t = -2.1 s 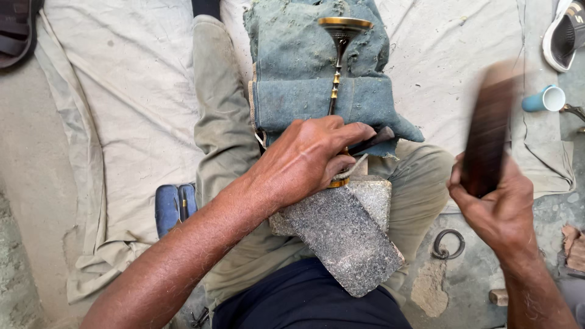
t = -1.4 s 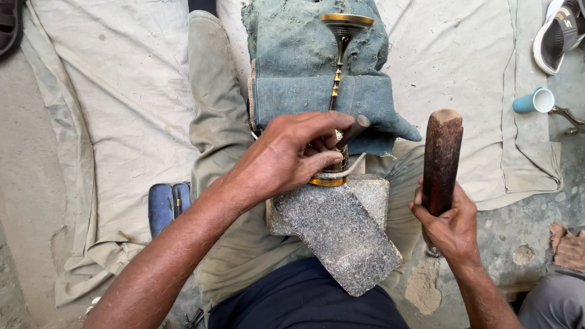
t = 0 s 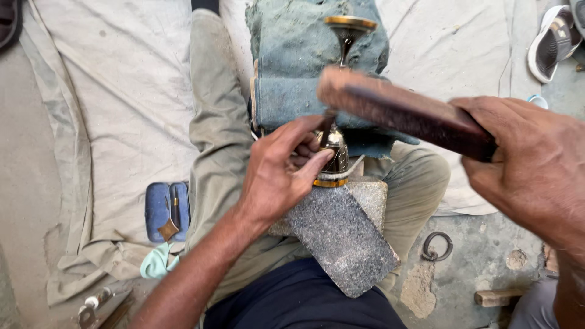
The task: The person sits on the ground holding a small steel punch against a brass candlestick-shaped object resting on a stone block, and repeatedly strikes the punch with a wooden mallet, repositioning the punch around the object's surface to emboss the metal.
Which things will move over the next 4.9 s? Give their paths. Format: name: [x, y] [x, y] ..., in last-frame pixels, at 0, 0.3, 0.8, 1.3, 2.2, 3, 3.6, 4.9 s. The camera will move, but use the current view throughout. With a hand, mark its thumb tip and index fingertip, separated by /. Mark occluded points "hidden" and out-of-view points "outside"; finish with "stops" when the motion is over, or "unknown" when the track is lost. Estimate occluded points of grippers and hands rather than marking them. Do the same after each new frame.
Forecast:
dark wooden mallet stick: [420, 117] [396, 95] [399, 69] [440, 152] [479, 218] [490, 139] [428, 102] [407, 106]
small steel punch: [326, 130] [302, 138] [323, 135] [356, 137] [377, 173] [353, 126] [335, 127] [331, 132]
left hand: [330, 156]/[324, 117] [323, 153]/[302, 135] [333, 156]/[320, 128] [346, 162]/[354, 126] [357, 166]/[392, 165] [345, 153]/[359, 110] [338, 154]/[335, 114] [339, 151]/[329, 124]
right hand: [464, 142]/[458, 112] [452, 115]/[451, 75] [463, 112]/[457, 81] [466, 178]/[467, 157] [423, 214]/[433, 217] [436, 189]/[453, 150] [452, 132]/[444, 90] [443, 121]/[427, 85]

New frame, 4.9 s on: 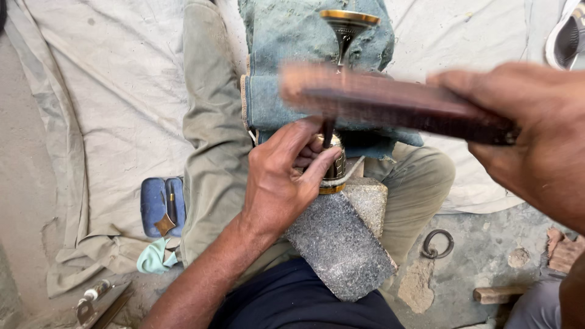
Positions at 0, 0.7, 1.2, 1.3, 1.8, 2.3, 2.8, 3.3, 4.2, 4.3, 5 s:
dark wooden mallet stick: [411, 107] [511, 162] [456, 222] [448, 225] [440, 191] [463, 93] [386, 76] [542, 36] [439, 106] [484, 101] [433, 198]
small steel punch: [328, 133] [371, 139] [379, 168] [378, 174] [369, 153] [321, 117] [304, 129] [303, 122] [360, 126] [367, 129] [379, 158]
left hand: [337, 154]/[326, 125] [356, 165]/[382, 127] [357, 172]/[400, 162] [356, 165]/[403, 168] [350, 166]/[383, 141] [332, 146]/[322, 111] [325, 145]/[306, 127] [326, 139]/[303, 133] [353, 151]/[360, 113] [354, 155]/[364, 120] [357, 170]/[390, 147]
right hand: [450, 125]/[434, 85] [442, 204]/[454, 191] [409, 230]/[426, 223] [404, 233]/[419, 229] [413, 228]/[426, 218] [455, 145]/[474, 93] [448, 97]/[437, 44] [454, 89]/[471, 37] [450, 146]/[462, 104] [453, 162]/[468, 152] [401, 217]/[427, 206]

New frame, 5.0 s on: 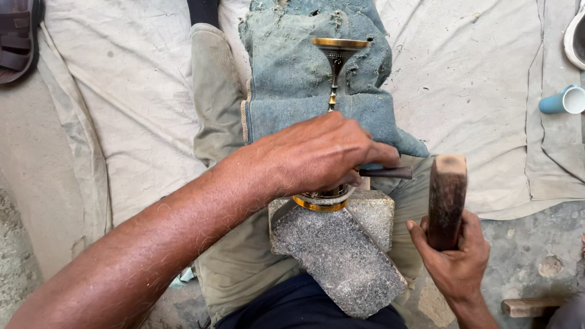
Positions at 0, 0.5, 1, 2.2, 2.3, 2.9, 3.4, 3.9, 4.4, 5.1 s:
dark wooden mallet stick: [445, 208] [499, 211] [529, 114] [508, 145] [444, 151] [418, 78] [402, 103] [416, 108] [532, 126] [450, 126]
small steel punch: [382, 173] [374, 163] [361, 146] [374, 146] [368, 142] [321, 135] [310, 136] [336, 132] [363, 131] [366, 135]
left hand: [360, 186]/[393, 162] [362, 182]/[387, 150] [354, 173]/[362, 133] [358, 170]/[375, 137] [358, 167]/[374, 131] [334, 155]/[316, 134] [331, 149]/[307, 146] [345, 156]/[329, 135] [359, 158]/[366, 120] [355, 162]/[363, 127]
right hand: [413, 229]/[440, 217] [443, 221]/[462, 207] [460, 159]/[480, 121] [456, 188]/[480, 149] [451, 187]/[452, 140] [452, 110]/[439, 61] [448, 107]/[440, 62] [465, 137]/[445, 86] [488, 142]/[509, 98] [458, 175]/[459, 132]

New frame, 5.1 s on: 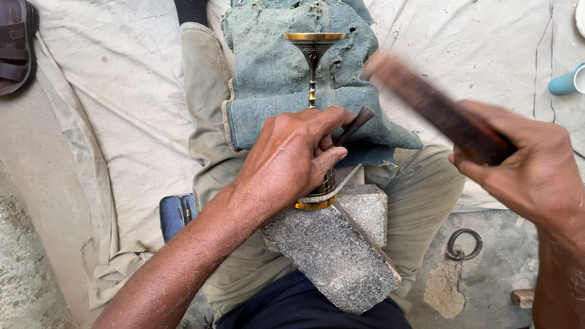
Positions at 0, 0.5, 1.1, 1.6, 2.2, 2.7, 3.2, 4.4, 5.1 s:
dark wooden mallet stick: [445, 114] [485, 129] [523, 115] [434, 37] [357, 47] [439, 4] [441, 90] [453, 219] [432, 222]
small steel punch: [353, 128] [320, 121] [348, 132] [316, 119] [290, 131] [294, 124] [320, 120] [284, 167] [381, 189]
left hand: [343, 156]/[350, 121] [328, 150]/[325, 118] [338, 160]/[356, 112] [324, 149]/[312, 115] [313, 147]/[290, 138] [316, 140]/[293, 131] [331, 147]/[317, 123] [297, 188]/[292, 166] [377, 178]/[389, 180]
right hand: [455, 165]/[455, 121] [442, 161]/[458, 124] [456, 171]/[476, 141] [443, 85]/[431, 23] [412, 65]/[381, 18] [444, 73]/[420, 37] [493, 124]/[483, 78] [427, 210]/[436, 197] [400, 239]/[413, 235]

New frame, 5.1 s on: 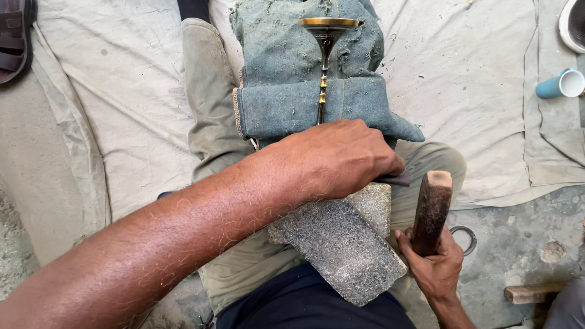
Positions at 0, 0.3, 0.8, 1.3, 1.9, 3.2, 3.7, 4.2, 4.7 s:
dark wooden mallet stick: [430, 218] [442, 232] [480, 232] [517, 215] [533, 165] [478, 157] [431, 209] [475, 220] [490, 171]
small steel punch: [386, 179] [384, 187] [384, 186] [369, 154] [316, 141] [369, 148] [381, 190] [373, 185] [326, 147]
left hand: [382, 168]/[393, 171] [375, 169]/[393, 178] [373, 174]/[399, 182] [352, 175]/[376, 142] [328, 164]/[317, 134] [354, 173]/[367, 141] [368, 175]/[390, 181] [361, 168]/[389, 174] [332, 172]/[325, 133]
right hand: [399, 235]/[412, 230] [403, 237]/[416, 235] [413, 228]/[425, 227] [466, 206]/[485, 208] [474, 196]/[494, 164] [467, 201]/[469, 190] [418, 215]/[434, 207] [429, 209]/[445, 207] [433, 203]/[445, 189]

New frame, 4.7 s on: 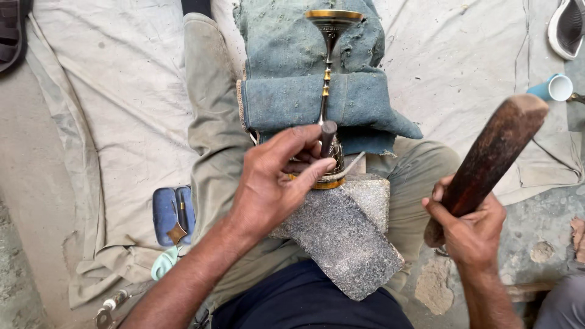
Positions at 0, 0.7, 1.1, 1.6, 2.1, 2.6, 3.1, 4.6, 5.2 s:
dark wooden mallet stick: [484, 169] [398, 117] [396, 137] [373, 128] [400, 123] [459, 119] [477, 184] [414, 211] [472, 220]
small steel punch: [327, 141] [314, 147] [309, 156] [302, 157] [328, 153] [362, 136] [382, 160] [379, 171] [386, 152]
left hand: [332, 166]/[326, 127] [326, 164]/[312, 136] [323, 164]/[308, 149] [321, 159]/[302, 150] [338, 159]/[330, 138] [353, 163]/[357, 135] [359, 154]/[383, 150] [371, 160]/[390, 165] [367, 167]/[396, 139]
right hand: [429, 200]/[441, 187] [462, 138]/[454, 96] [483, 151]/[462, 105] [454, 143]/[438, 92] [453, 140]/[439, 97] [446, 168]/[448, 150] [415, 211]/[425, 200] [396, 236]/[407, 226] [406, 225]/[416, 222]

